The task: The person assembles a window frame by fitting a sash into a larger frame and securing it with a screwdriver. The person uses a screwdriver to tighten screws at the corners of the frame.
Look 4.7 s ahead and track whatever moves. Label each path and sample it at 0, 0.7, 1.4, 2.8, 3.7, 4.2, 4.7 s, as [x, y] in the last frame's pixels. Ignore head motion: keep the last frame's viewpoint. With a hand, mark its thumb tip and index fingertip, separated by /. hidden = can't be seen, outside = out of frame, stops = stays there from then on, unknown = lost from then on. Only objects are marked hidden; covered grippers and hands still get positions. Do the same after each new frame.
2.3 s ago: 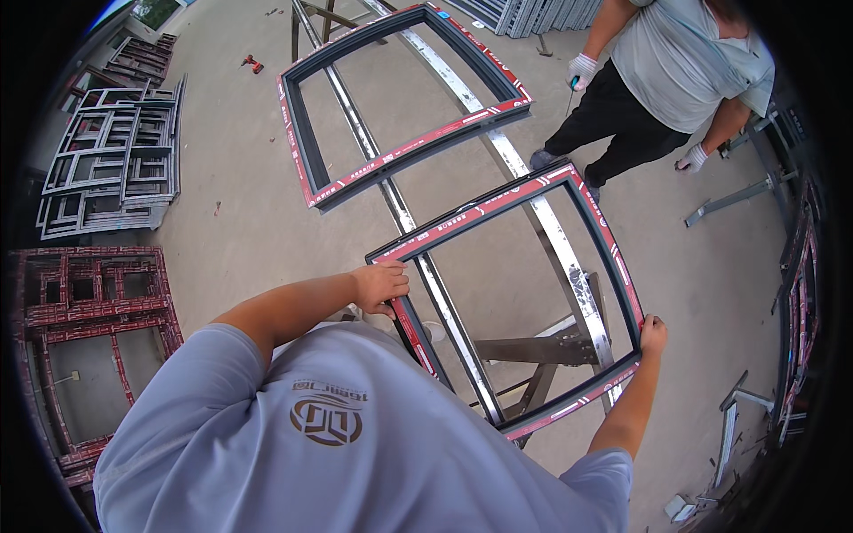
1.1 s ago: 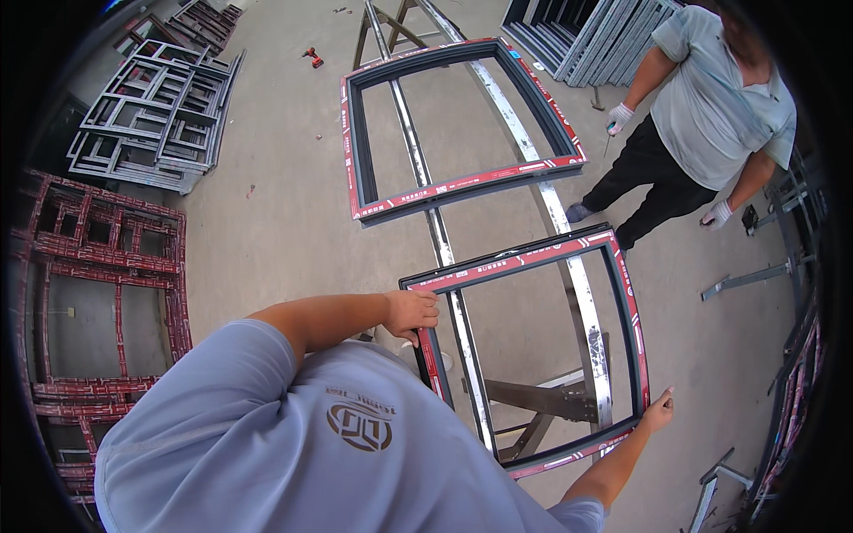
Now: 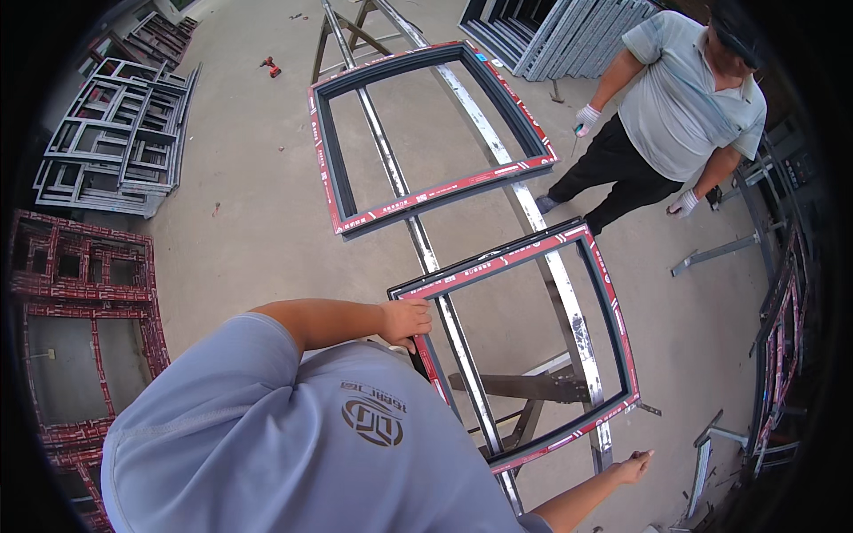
larger window frame with red tape: [426, 133] [426, 133] [413, 149] [422, 148] [409, 161] [407, 165] [400, 166]
left hand: [412, 351]/[422, 329] [423, 354]/[437, 340] [348, 245]/[372, 222] [388, 234]/[384, 235] [367, 209]/[358, 207] [354, 130]/[341, 140] [352, 123]/[343, 136]
right hand: [653, 451]/[644, 452] [504, 468]/[499, 468] [430, 412]/[429, 423] [407, 394]/[407, 402] [391, 393]/[392, 403] [379, 384]/[379, 393] [366, 389]/[367, 398]

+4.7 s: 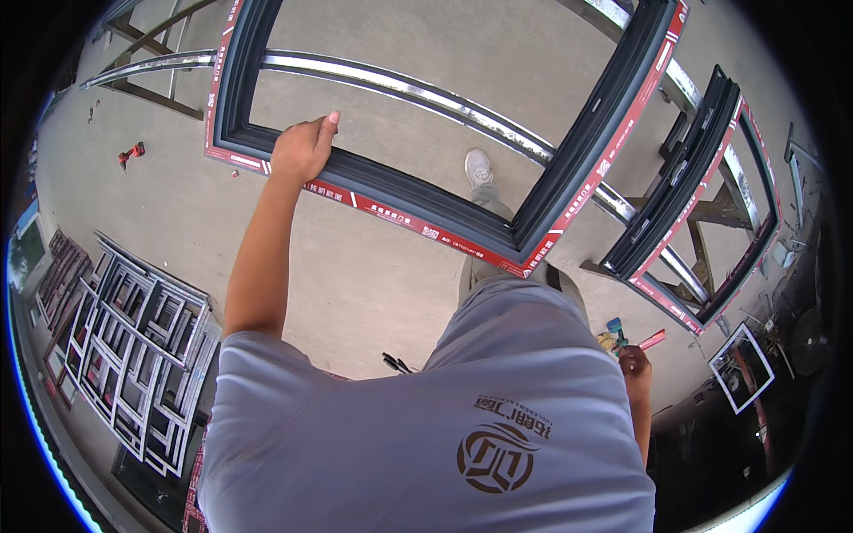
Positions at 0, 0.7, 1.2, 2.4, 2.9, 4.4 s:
larger window frame with red tape: [440, 87] [446, 90] [448, 61] [439, 24] stops
left hand: [335, 114]/[331, 132] [311, 111]/[316, 118] [330, 117]/[326, 122] [625, 243]/[581, 212] [613, 272]/[582, 239] unknown
right hand: [623, 351]/[623, 351] [635, 318]/[637, 317] [659, 288]/[661, 285] [722, 258]/[720, 256] [734, 280]/[731, 276] [320, 36]/[312, 43]

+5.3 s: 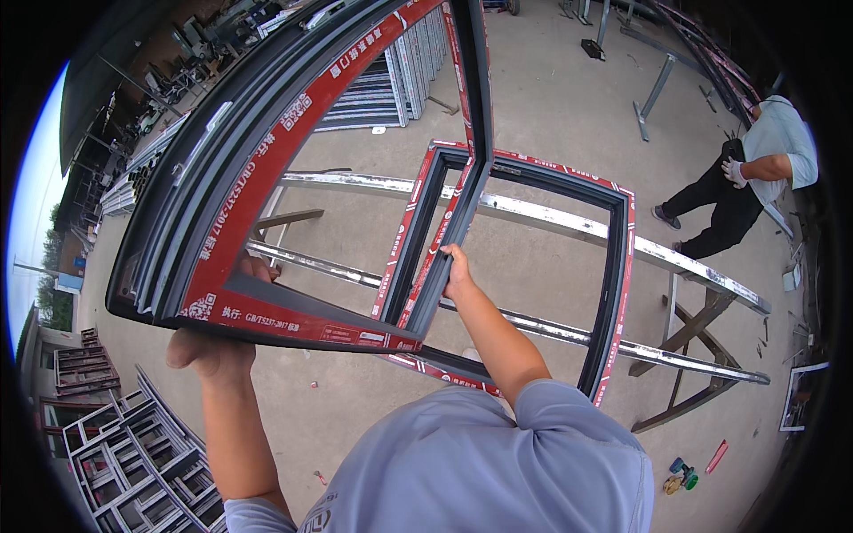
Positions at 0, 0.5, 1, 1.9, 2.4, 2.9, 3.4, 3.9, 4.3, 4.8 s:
smaller window sash with red tape: [327, 180] [329, 192] [299, 249] [318, 270] [338, 285] [335, 300] [336, 317] [347, 271] [329, 246] [330, 239]
left hand: [164, 382]/[226, 232] [176, 405]/[220, 255] [189, 484]/[238, 292] [236, 512]/[260, 324] [213, 513]/[255, 312] [150, 424]/[198, 292] [273, 361]/[205, 345] [167, 334]/[205, 273] [163, 314]/[188, 261] [176, 301]/[199, 251]
right hand: [443, 248]/[429, 251] [443, 248]/[429, 251] [449, 247]/[431, 248] [461, 250]/[443, 252] [473, 311]/[472, 305] [463, 366]/[474, 364] [457, 366]/[471, 360] [459, 379]/[463, 355] [459, 374]/[454, 350] [455, 369]/[442, 346]

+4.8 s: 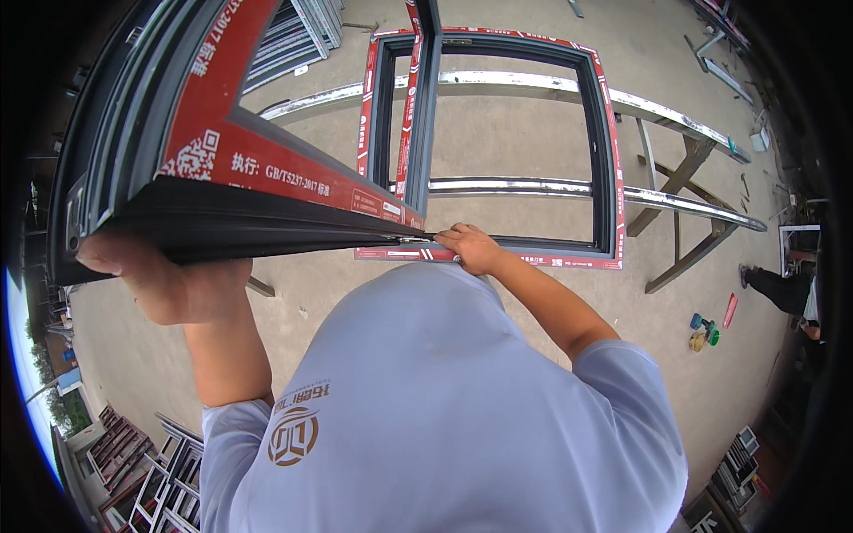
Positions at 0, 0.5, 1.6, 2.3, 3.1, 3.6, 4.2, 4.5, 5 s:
smaller window sash with red tape: [287, 100] [303, 73] [300, 100] [213, 151] [223, 102] [303, 82] [285, 85] [276, 47] [277, 46]
left hand: [110, 263]/[124, 180] [121, 305]/[175, 172] [232, 240]/[269, 108] [226, 242]/[270, 135] [296, 221]/[284, 115] [385, 224]/[357, 164] [364, 276]/[354, 170] [309, 281]/[325, 141] [170, 268]/[234, 203]
right hand: [461, 260]/[439, 240] [444, 163]/[442, 153] [385, 104]/[378, 114] [415, 261]/[418, 226] [418, 253]/[421, 227] [446, 190]/[443, 133] [302, 168]/[357, 25] [434, 136]/[416, 52] [448, 117]/[436, 128]

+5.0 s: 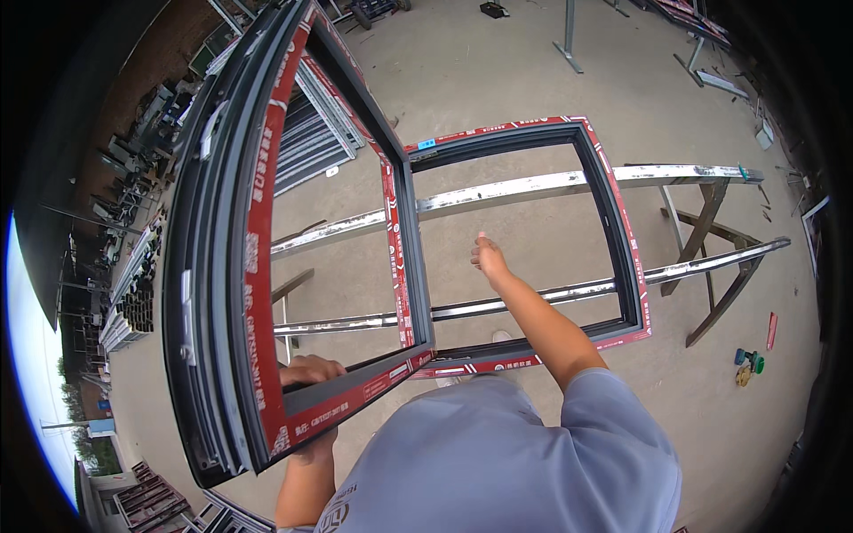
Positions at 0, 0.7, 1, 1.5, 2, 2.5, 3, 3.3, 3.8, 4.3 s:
smaller window sash with red tape: [327, 240] [285, 258] [302, 240] [297, 244] [293, 294] [304, 271] [319, 227] [312, 216] [308, 229] [303, 225]
left hand: [283, 447]/[317, 380] [290, 469]/[296, 403] [268, 460]/[282, 394] [232, 455]/[257, 383] [237, 465]/[256, 381] [221, 454]/[253, 379] [235, 388]/[243, 333] [291, 375]/[279, 324] [279, 388]/[257, 348] [308, 442]/[234, 442]
right hand: [482, 231]/[472, 241] [405, 252]/[391, 274] [420, 274]/[423, 285] [468, 381]/[459, 364] [475, 381]/[463, 363] [471, 378]/[460, 364] [472, 377]/[469, 351] [539, 402]/[558, 382] [580, 456]/[589, 454] [642, 427]/[648, 423]

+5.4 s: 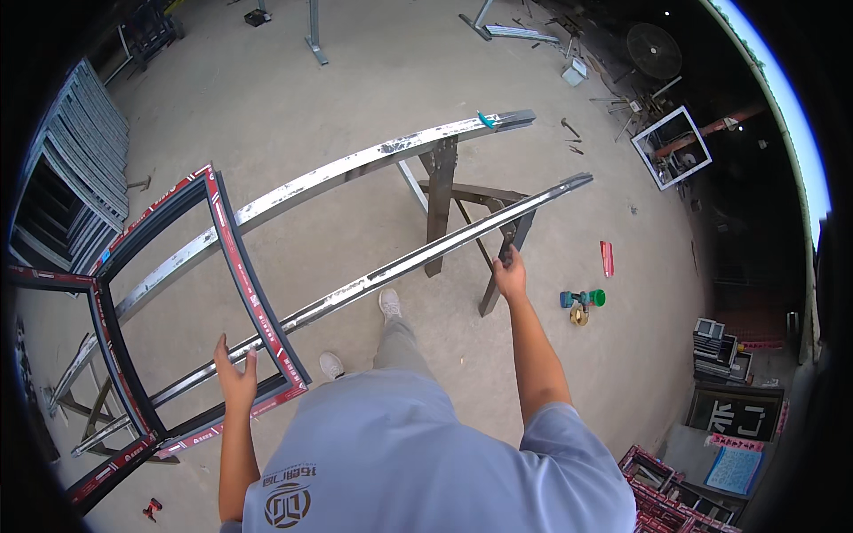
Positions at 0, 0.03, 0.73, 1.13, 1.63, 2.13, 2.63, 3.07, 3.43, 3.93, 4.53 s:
smaller window sash with red tape: [60, 386] [60, 386] [60, 386] [60, 386] [60, 386] [60, 386] [60, 386] [60, 386] [91, 411] stops
teal-handled screwdriver: [486, 121] [486, 121] [468, 122] [457, 122] [324, 261] [193, 402] [181, 393] [179, 418] [182, 429] [171, 431] [171, 429]
left hand: [247, 358]/[220, 343] [245, 364]/[219, 351] [326, 410]/[301, 416] [328, 425]/[304, 429] [297, 471]/[282, 471] [228, 468]/[217, 469] [179, 477]/[178, 480] [140, 436]/[153, 437] [136, 425]/[138, 419] [133, 426]/[136, 419] [137, 433]/[138, 424]
right hand: [492, 249]/[509, 237] [491, 229]/[509, 217] [479, 124]/[490, 133] [446, 129]/[450, 121] [332, 253]/[327, 239] [213, 387]/[205, 370] [197, 394]/[192, 393] [196, 425]/[184, 415] [198, 438]/[183, 428] stops

